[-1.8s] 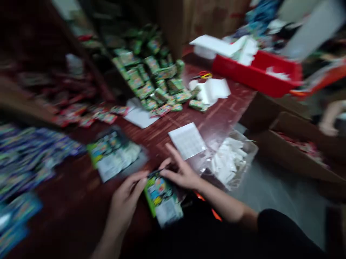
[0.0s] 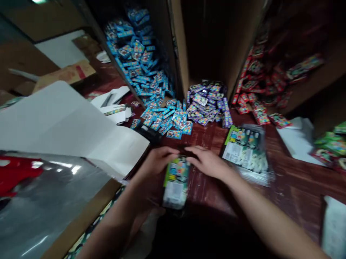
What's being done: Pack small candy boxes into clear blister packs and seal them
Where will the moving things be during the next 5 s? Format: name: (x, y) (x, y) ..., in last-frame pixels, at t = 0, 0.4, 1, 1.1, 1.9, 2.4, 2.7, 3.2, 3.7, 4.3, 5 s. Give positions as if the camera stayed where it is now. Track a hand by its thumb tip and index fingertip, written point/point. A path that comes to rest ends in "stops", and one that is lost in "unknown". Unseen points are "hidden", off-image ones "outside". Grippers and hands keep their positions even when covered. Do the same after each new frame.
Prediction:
green printed clear pouch: (176, 183) (152, 166) stops
green printed clear pouch: (235, 145) (239, 144) (228, 175) (226, 177) (214, 175) (213, 160) stops
blue candy box: hidden hidden hidden hidden hidden (174, 129) (208, 137) (264, 185) (269, 188) (275, 145) (275, 145)
purple candy box: hidden hidden hidden hidden hidden (227, 114) (242, 124) (284, 190) (291, 202) (302, 205) (302, 205)
purple candy box: hidden hidden hidden hidden hidden hidden (241, 118) (327, 190) stops
red candy box: hidden hidden hidden hidden hidden hidden hidden (276, 111) (276, 111) (273, 108) (304, 130)
red candy box: outside outside outside outside outside outside outside outside outside (345, 151) outside
left hand: (178, 156)/(179, 154) (192, 147)/(192, 145) (246, 165)/(249, 161) (243, 169)/(244, 168) (212, 166)/(210, 164) (180, 131)/(174, 130) (207, 145)/(203, 132) (252, 196)/(265, 178) (255, 200)/(271, 179) (277, 124)/(275, 105) (302, 142)/(320, 119)
right hand: (190, 158)/(186, 151) (234, 168)/(234, 152) (247, 163)/(246, 151) (242, 163)/(243, 161) (218, 166)/(218, 170) (222, 123)/(230, 111) (242, 129)/(241, 127) (288, 200)/(294, 187) (295, 226)/(290, 182) (333, 159)/outside outside

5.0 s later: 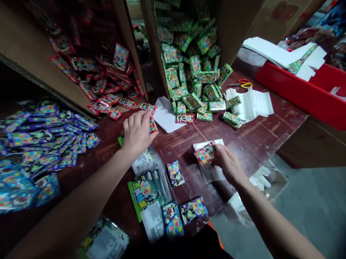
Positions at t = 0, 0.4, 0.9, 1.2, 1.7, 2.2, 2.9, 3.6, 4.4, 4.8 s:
blue candy box: (172, 219) (172, 219) (172, 219) (172, 219) (172, 219) (134, 155) (170, 197) (165, 214) (168, 219) (170, 222)
purple candy box: (193, 209) (193, 209) (193, 209) (193, 209) (168, 179) (166, 176) hidden hidden hidden hidden
purple candy box: (175, 173) (175, 173) (175, 173) (175, 173) (178, 163) (180, 161) (183, 159) stops
red candy box: (152, 126) (158, 192) (155, 172) (188, 229) (185, 233) (185, 233) (186, 226) (181, 204) (180, 210) (180, 213)
red candy box: (206, 153) (186, 223) (209, 197) (209, 182) stops
green candy box: (204, 117) (204, 117) (204, 117) (204, 117) (204, 117) (204, 117) (204, 117) (204, 117) (202, 116) (185, 186)
left hand: (161, 133)/(153, 112) (165, 200)/(149, 178) (167, 184)/(154, 157) (198, 247)/(189, 196) (163, 193)/(157, 173) (145, 162)/(136, 133) (176, 205)/(175, 180) (169, 222)/(170, 195) unknown
right hand: (217, 150)/(211, 157) (192, 206)/(184, 219) (206, 183)/(205, 187) (204, 172)/(205, 162) (179, 197)/(173, 174) (175, 187)/(161, 157) (194, 252)/(184, 197) (185, 225)/(176, 189) (205, 121)/(206, 117) (187, 196)/(191, 170)

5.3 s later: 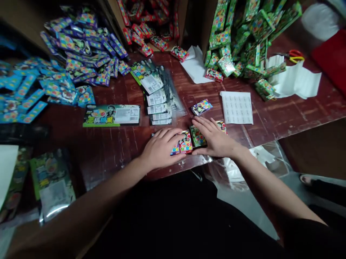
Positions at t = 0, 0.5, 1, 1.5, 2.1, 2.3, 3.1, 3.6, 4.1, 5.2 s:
green printed clear pouch: (112, 115) (112, 115) (119, 118) (138, 147) (152, 146) (158, 147) (159, 145) (158, 146) (162, 142) (178, 140)
blue candy box: (175, 149) (156, 157) (150, 153) (164, 140) hidden hidden hidden hidden hidden hidden
purple candy box: (181, 145) (171, 147) hidden hidden (178, 143) hidden hidden hidden hidden hidden
green candy box: (198, 137) (196, 148) (190, 142) (201, 137) hidden hidden (193, 143) (189, 140) (189, 134) (181, 106)
left hand: (184, 155)/(184, 137) (160, 151)/(155, 114) (114, 131)/(118, 103) (136, 161)/(137, 133) (151, 155)/(157, 130) (155, 159)/(162, 131) (158, 155)/(164, 130) (157, 156)/(162, 131) (161, 152)/(165, 126) (175, 118)/(171, 106)
right hand: (194, 155)/(192, 123) (187, 160)/(183, 130) (158, 165)/(150, 142) (167, 156)/(163, 132) (186, 157)/(180, 132) (181, 161)/(174, 132) (188, 156)/(184, 134) (187, 160)/(181, 130) (194, 146)/(186, 126) (190, 115)/(189, 108)

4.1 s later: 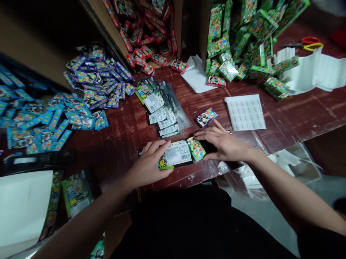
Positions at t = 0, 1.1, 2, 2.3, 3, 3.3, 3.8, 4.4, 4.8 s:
green printed clear pouch: (170, 155) (184, 150) (191, 145) (193, 147) (195, 138) stops
green candy box: (196, 149) (186, 122) hidden hidden hidden hidden hidden hidden hidden
white label sheet in clear sleeve: (245, 113) (245, 113) (245, 113) (245, 113) (241, 115) (243, 104) (241, 102) (249, 97) (247, 103)
left hand: (170, 167)/(172, 142) (180, 135)/(175, 122) (186, 124)/(184, 126) (189, 123)/(189, 126) (226, 102)/(230, 87) (240, 93)/(239, 91) (238, 82)/(233, 86) (246, 83)/(242, 85) (243, 89)/(237, 86)
right hand: (202, 160)/(192, 141) (195, 131)/(193, 123) (197, 125)/(197, 126) (203, 122)/(201, 127) (249, 97)/(247, 93) (264, 92)/(263, 85) (262, 90)/(258, 93) (273, 86)/(269, 91) (262, 96)/(260, 106)

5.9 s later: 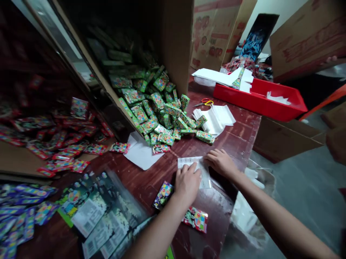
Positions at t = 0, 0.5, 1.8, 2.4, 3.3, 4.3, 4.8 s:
green printed clear pouch: (169, 254) (169, 254) outside outside outside outside outside
blue candy box: hidden hidden hidden outside (151, 169) (129, 220) outside
white label sheet in clear sleeve: (195, 171) (198, 170) (200, 185) stops
left hand: (201, 178)/(202, 174) (202, 177)/(202, 173) outside outside outside outside/(121, 243) outside/(112, 254)
right hand: (207, 159)/(206, 160) (203, 158)/(198, 147) (145, 257)/(124, 223) (160, 240)/(164, 192) (158, 171)/(147, 157) (132, 219)/(146, 168) (124, 255)/(90, 225)

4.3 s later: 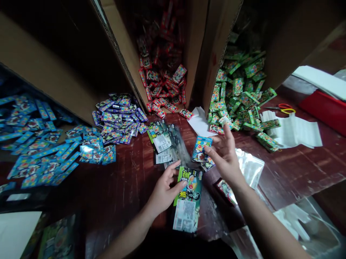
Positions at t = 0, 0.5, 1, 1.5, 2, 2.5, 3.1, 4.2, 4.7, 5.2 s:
green printed clear pouch: (188, 199) (188, 204) (191, 209) (187, 216) (186, 220) (186, 225) (187, 224) outside stops
green printed clear pouch: (159, 137) (159, 137) (159, 137) (159, 137) (159, 137) (159, 137) (159, 137) (161, 144) (168, 182) (156, 206)
blue candy box: (202, 149) (191, 167) hidden hidden hidden hidden hidden hidden hidden hidden
left hand: (186, 182)/(181, 163) (186, 189)/(178, 163) (187, 191)/(178, 165) (180, 199)/(177, 185) (179, 192)/(180, 190) (181, 200)/(182, 195) (185, 199)/(184, 195) (108, 209)/(97, 195) (169, 178)/(170, 162) (153, 205)/(157, 193)
right hand: (207, 149)/(225, 125) (196, 163)/(188, 136) (195, 188)/(191, 160) (198, 197)/(198, 169) (197, 197)/(205, 165) (200, 194)/(203, 163) (188, 195)/(188, 189) (163, 164)/(160, 158) (172, 169)/(169, 152) (160, 187)/(155, 181)

